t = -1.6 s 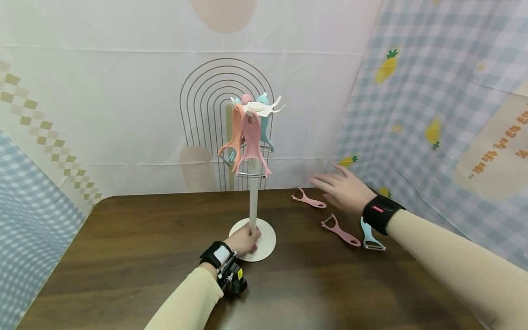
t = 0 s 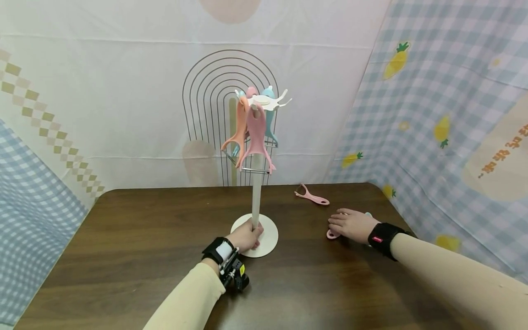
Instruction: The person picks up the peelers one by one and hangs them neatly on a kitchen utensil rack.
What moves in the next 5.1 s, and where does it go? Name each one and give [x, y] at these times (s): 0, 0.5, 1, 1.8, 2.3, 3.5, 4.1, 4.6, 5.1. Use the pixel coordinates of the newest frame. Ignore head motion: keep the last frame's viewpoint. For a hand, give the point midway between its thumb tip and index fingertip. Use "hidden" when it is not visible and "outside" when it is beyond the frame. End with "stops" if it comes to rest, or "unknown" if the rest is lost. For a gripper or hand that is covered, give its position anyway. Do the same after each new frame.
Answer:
pink peeler: [336, 232] [334, 229] [332, 228] [328, 168] [309, 118] [293, 110] [286, 116] [282, 119] [278, 128]
right hand: [337, 226] [337, 225] [336, 226] [324, 167] [307, 117] [293, 109] [286, 118] [283, 125] [299, 129]

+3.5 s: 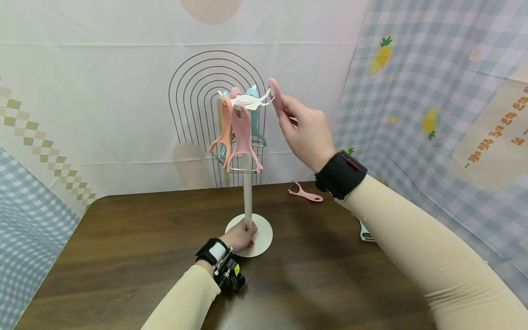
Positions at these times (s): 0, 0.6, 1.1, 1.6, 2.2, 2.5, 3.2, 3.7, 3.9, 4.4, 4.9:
pink peeler: [280, 108] [275, 115] [271, 118] [267, 127] stops
pink peeler: [305, 194] [305, 194] [305, 194] [305, 194] [305, 194] [303, 193] [301, 193] [302, 195] [302, 200] [299, 204] [299, 199]
right hand: [279, 108] [273, 116] [270, 123] [287, 127] [300, 184] [304, 195] [303, 200] [303, 203] stops

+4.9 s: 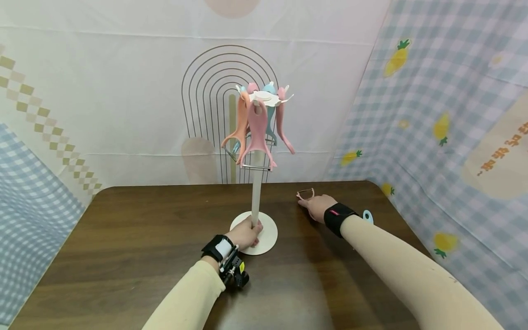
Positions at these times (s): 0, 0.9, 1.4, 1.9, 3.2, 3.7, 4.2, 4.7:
pink peeler: [307, 199] [310, 209] [304, 209] [302, 211] [311, 143] [308, 116] [301, 116] [292, 119]
right hand: [306, 206] [316, 209] [311, 209] [309, 212] [310, 144] [309, 119] [305, 120] [296, 123]

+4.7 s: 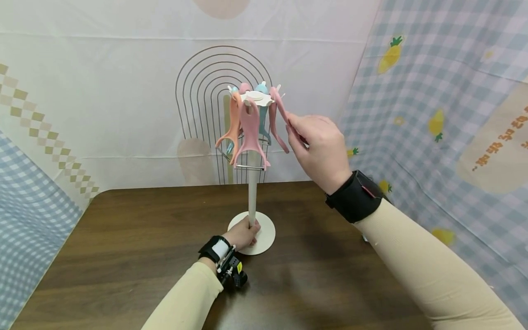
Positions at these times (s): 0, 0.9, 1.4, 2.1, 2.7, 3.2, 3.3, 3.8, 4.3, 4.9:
pink peeler: [286, 118] [274, 133] stops
light blue peeler: [365, 237] [365, 237] [365, 237] [365, 237] [364, 226] [362, 223] [361, 222] [356, 214] [338, 197] [315, 161]
right hand: [288, 122] [300, 130] [333, 160] [365, 212] [371, 226] [366, 224] [365, 223] [358, 211] [339, 193] [321, 157]

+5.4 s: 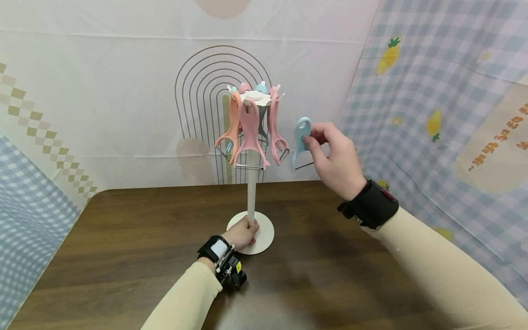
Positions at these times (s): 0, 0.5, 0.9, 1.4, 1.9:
light blue peeler: [302, 142] [288, 136] [278, 130] [273, 130] [270, 136]
right hand: [309, 139] [294, 131] [285, 125] [280, 125] [280, 129]

